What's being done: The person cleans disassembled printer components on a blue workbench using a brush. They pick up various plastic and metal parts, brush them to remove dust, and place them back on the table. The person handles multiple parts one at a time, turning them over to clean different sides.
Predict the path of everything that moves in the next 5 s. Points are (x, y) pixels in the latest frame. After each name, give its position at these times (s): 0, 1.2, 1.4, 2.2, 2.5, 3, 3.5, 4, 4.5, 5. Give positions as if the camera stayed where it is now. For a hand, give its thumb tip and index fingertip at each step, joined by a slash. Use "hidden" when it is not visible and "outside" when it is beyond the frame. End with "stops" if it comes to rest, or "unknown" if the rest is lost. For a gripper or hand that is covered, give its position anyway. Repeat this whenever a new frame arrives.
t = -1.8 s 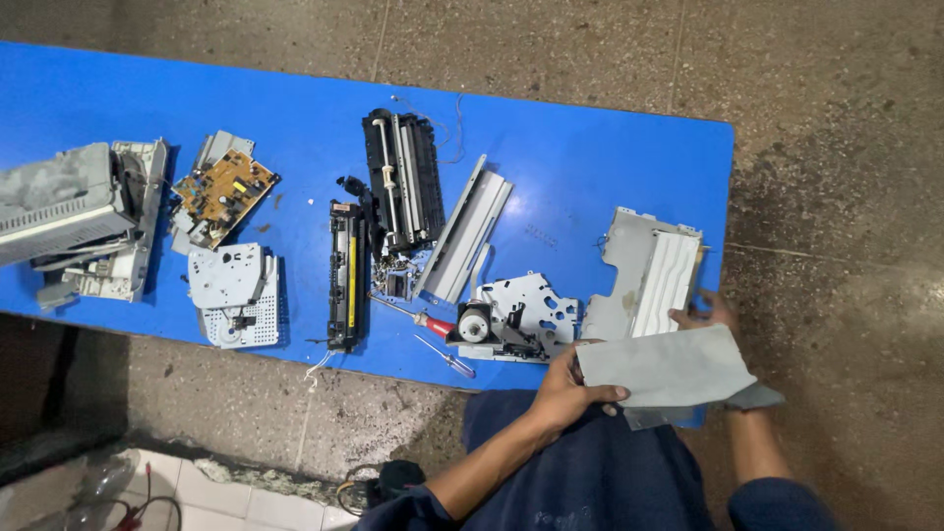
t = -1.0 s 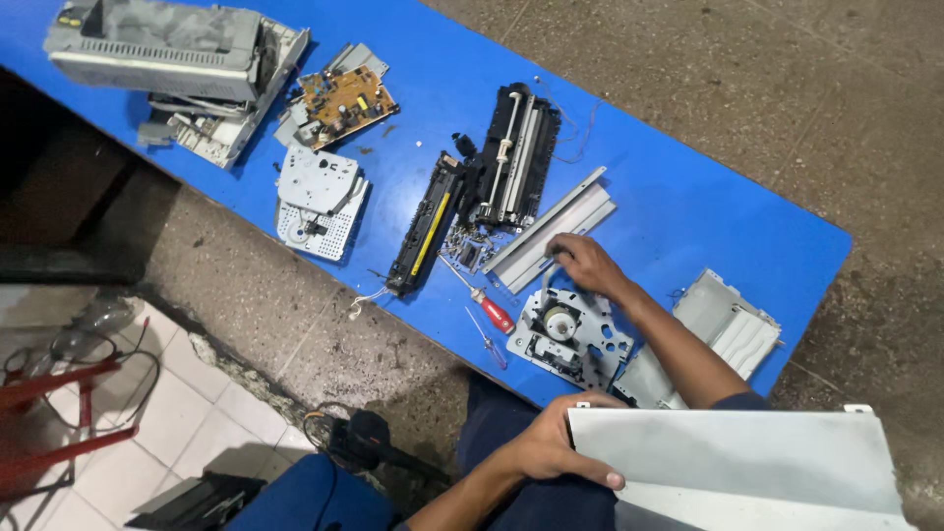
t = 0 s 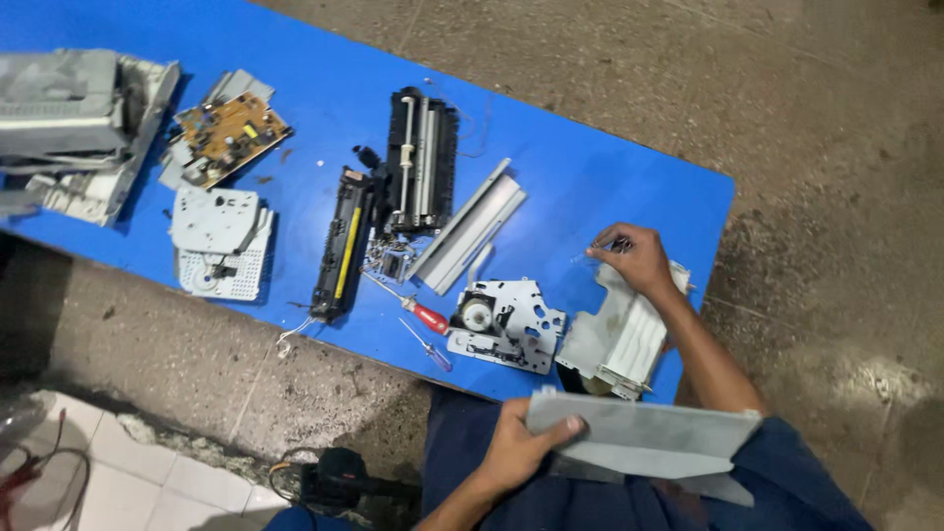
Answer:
grey plastic cover flap: (643, 441) (581, 395) (578, 392) (590, 369) (630, 329) (571, 219) stops
grey paper tray with yellow guides: (622, 327) (622, 327) (622, 327) (622, 327) (622, 327) (622, 327) (622, 327) (634, 310) (631, 315) (640, 312)
left hand: (577, 421)/(578, 411) (536, 373)/(524, 352) (534, 370)/(521, 350) (545, 355)/(531, 340) (570, 334)/(553, 313) (560, 253)/(538, 248) (564, 256)/(523, 259) (633, 266)/(633, 227) (628, 258)/(629, 237) (625, 256)/(629, 242)
right hand: (587, 254)/(595, 246) (596, 347)/(598, 333) (604, 352)/(607, 322) (645, 256)/(646, 245) (631, 247)/(630, 238) (624, 251)/(629, 241) (626, 252)/(630, 241) (669, 269)/(690, 244) (634, 308)/(652, 288) (614, 300)/(633, 268)

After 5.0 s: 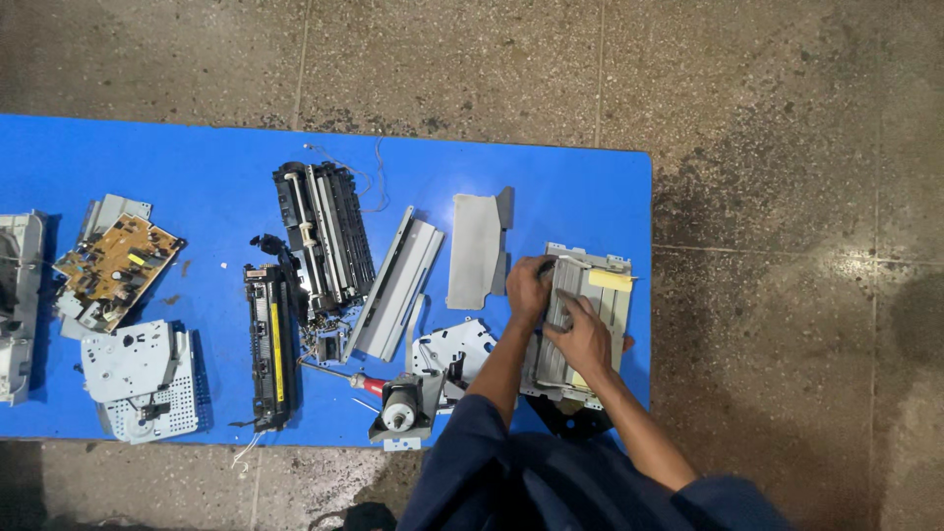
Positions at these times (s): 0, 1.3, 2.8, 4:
left hand: (551, 272)/(551, 257) (556, 274)/(555, 259) (537, 383)/(536, 368) (543, 346)/(533, 323)

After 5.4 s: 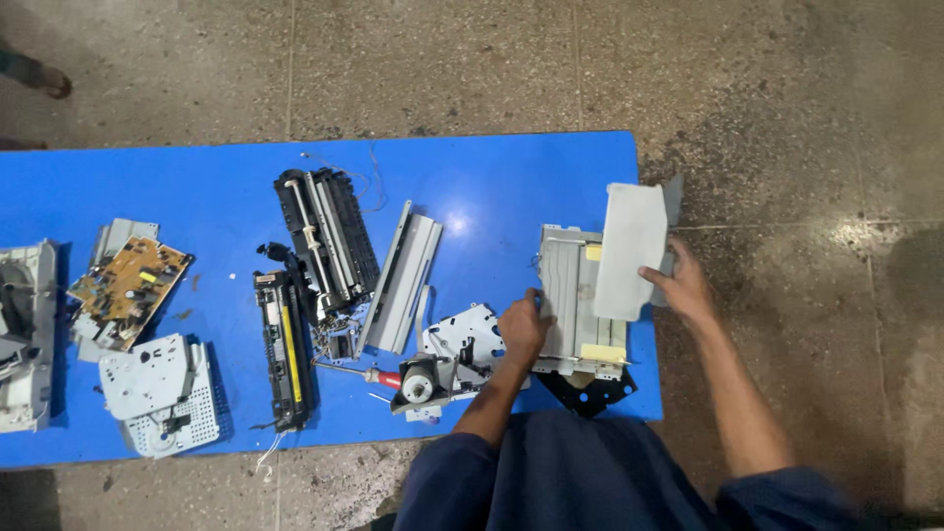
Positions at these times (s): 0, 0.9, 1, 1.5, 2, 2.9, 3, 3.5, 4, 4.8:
grey plastic cover flap: (636, 249) (644, 297) (635, 291) (646, 293) (663, 300) (696, 299) (712, 301) (735, 308) (826, 312) (642, 383)
grey paper tray with yellow guides: (583, 302) (583, 299) (582, 297) (585, 293) (584, 293) (584, 280) (589, 276) (592, 305) (605, 338) (616, 365)
left hand: (555, 318)/(537, 293) (557, 314)/(539, 293) (556, 315)/(538, 295) (560, 313)/(539, 299) (567, 305)/(539, 294) (567, 313)/(561, 276) (571, 322)/(565, 285) (574, 358)/(565, 315) (571, 374)/(566, 329) (592, 406)/(594, 353)
right hand: (636, 269)/(655, 235) (652, 321)/(668, 295) (654, 310)/(675, 286) (655, 316)/(665, 295) (670, 325)/(683, 303) (704, 329)/(710, 302) (716, 332)/(722, 301) (740, 354)/(750, 310) (796, 380)/(815, 344) (664, 396)/(664, 387)

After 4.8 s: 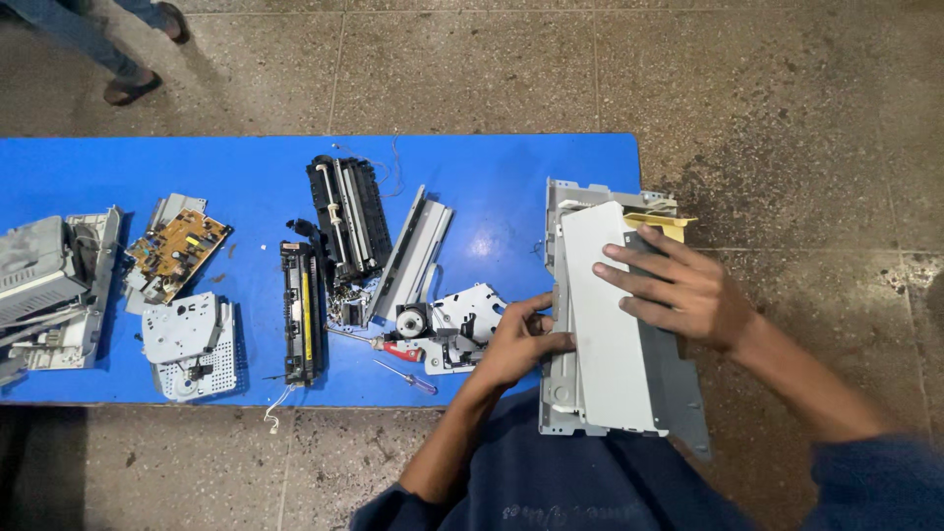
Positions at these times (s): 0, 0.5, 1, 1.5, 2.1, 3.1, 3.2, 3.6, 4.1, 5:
grey plastic cover flap: (619, 322) (617, 307) (694, 213) (617, 290) (637, 314) (637, 330) (634, 329) (618, 325) (661, 313) (604, 298)
grey paper tray with yellow guides: (597, 307) (597, 304) (593, 290) (588, 290) (596, 305) (594, 303) (591, 303) (595, 312) (620, 317) (600, 291)
left hand: (574, 341)/(579, 299) (573, 341)/(580, 295) (568, 326)/(566, 285) (572, 328)/(572, 290) (597, 349)/(601, 303) (597, 353)/(599, 304) (593, 353)/(599, 310) (577, 344)/(588, 310) (569, 339)/(583, 309) (572, 346)/(569, 294)
right hand: (629, 311)/(629, 302) (623, 297)/(626, 293) (687, 263)/(695, 236) (657, 319)/(654, 274) (666, 312)/(651, 323) (674, 318)/(671, 330) (668, 315)/(665, 319) (644, 310)/(657, 312) (702, 292)/(702, 280) (623, 318)/(637, 278)

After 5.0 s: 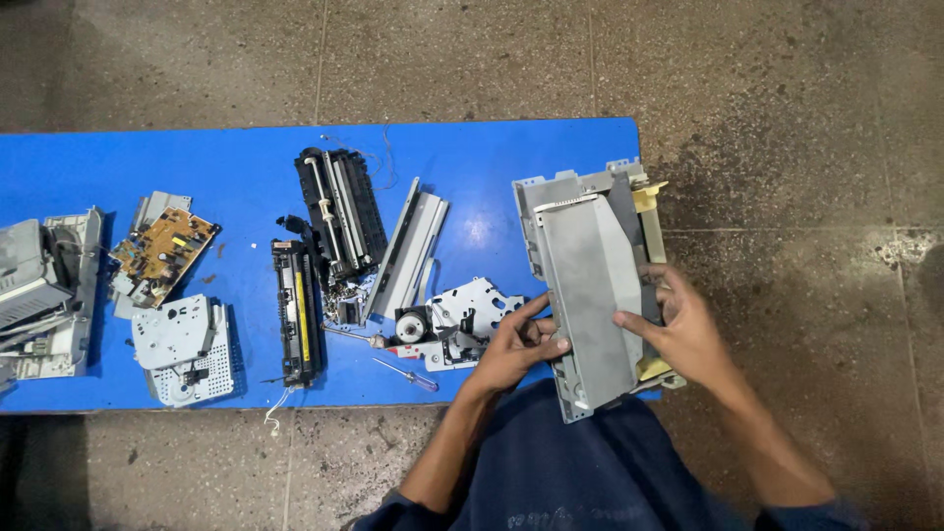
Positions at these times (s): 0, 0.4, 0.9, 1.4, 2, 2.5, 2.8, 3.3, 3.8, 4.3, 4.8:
grey plastic cover flap: (597, 295) (782, 261) (715, 269) (675, 265) (647, 230) hidden hidden hidden hidden hidden hidden
grey paper tray with yellow guides: (593, 288) (590, 299) (578, 282) (584, 300) (587, 294) (576, 330) (583, 314) (592, 303) (596, 299) (591, 295) (575, 289)
left hand: (565, 345)/(562, 290) (532, 338)/(544, 300) (544, 355)/(546, 302) (566, 337)/(556, 292) (543, 333)/(548, 298) (502, 319)/(539, 311) (506, 315)/(533, 284) (545, 298)/(555, 272) (544, 284)/(540, 263) (532, 275)/(532, 247) (518, 275)/(520, 249)
right hand: (617, 316)/(631, 274) (772, 297)/(814, 265) (711, 301)/(773, 257) (672, 305)/(712, 256) (642, 270)/(644, 254) (640, 258)/(610, 249) (658, 321)/(624, 286) (634, 336)/(632, 297) (630, 343)/(632, 297) (592, 354)/(603, 308) (581, 387)/(604, 310)

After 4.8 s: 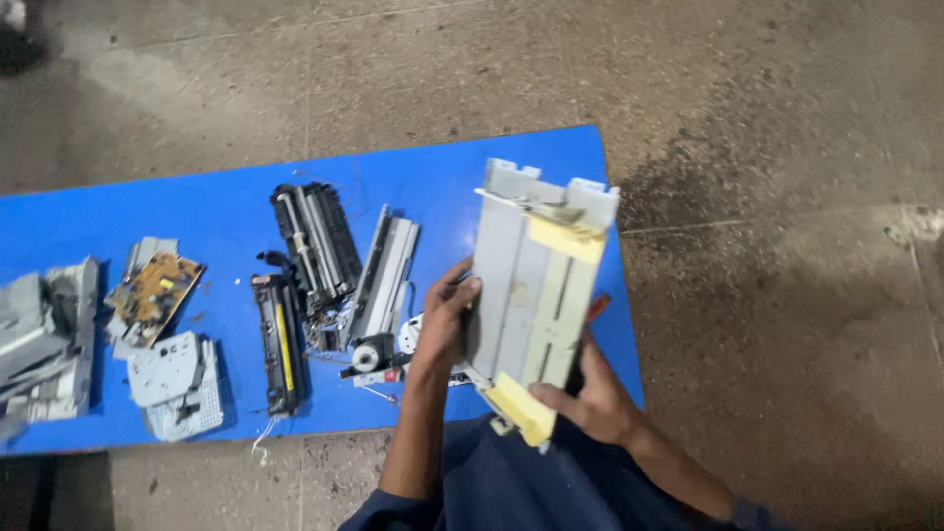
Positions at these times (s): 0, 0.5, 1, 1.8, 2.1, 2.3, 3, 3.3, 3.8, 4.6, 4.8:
grey paper tray with yellow guides: (535, 298) (581, 326) (151, 391) (160, 324) (119, 346) (111, 360) (197, 319) (275, 294) (441, 287) (428, 364) (439, 347)
metal chassis frame with motor: (398, 350) (398, 350) (393, 349) (427, 330) (434, 315) (450, 308) (444, 303) (438, 291) (438, 291) (438, 291) hidden
left hand: (481, 286)/(485, 260) (514, 365)/(495, 328) (147, 471)/(105, 457) (139, 363)/(138, 364) (99, 400)/(86, 385) (90, 416)/(66, 403) (172, 369)/(152, 355) (241, 337)/(221, 320) (388, 295)/(386, 270) (340, 294)/(385, 308) (382, 330)/(406, 292)
right hand: (539, 394)/(562, 317) (665, 356)/(638, 309) (457, 374)/(456, 326) (436, 325)/(448, 321) (441, 265)/(440, 274) (448, 271)/(448, 277) (445, 303)/(454, 296) (464, 305)/(466, 304) (439, 329)/(446, 295) (437, 396)/(419, 390) (451, 379)/(428, 373)

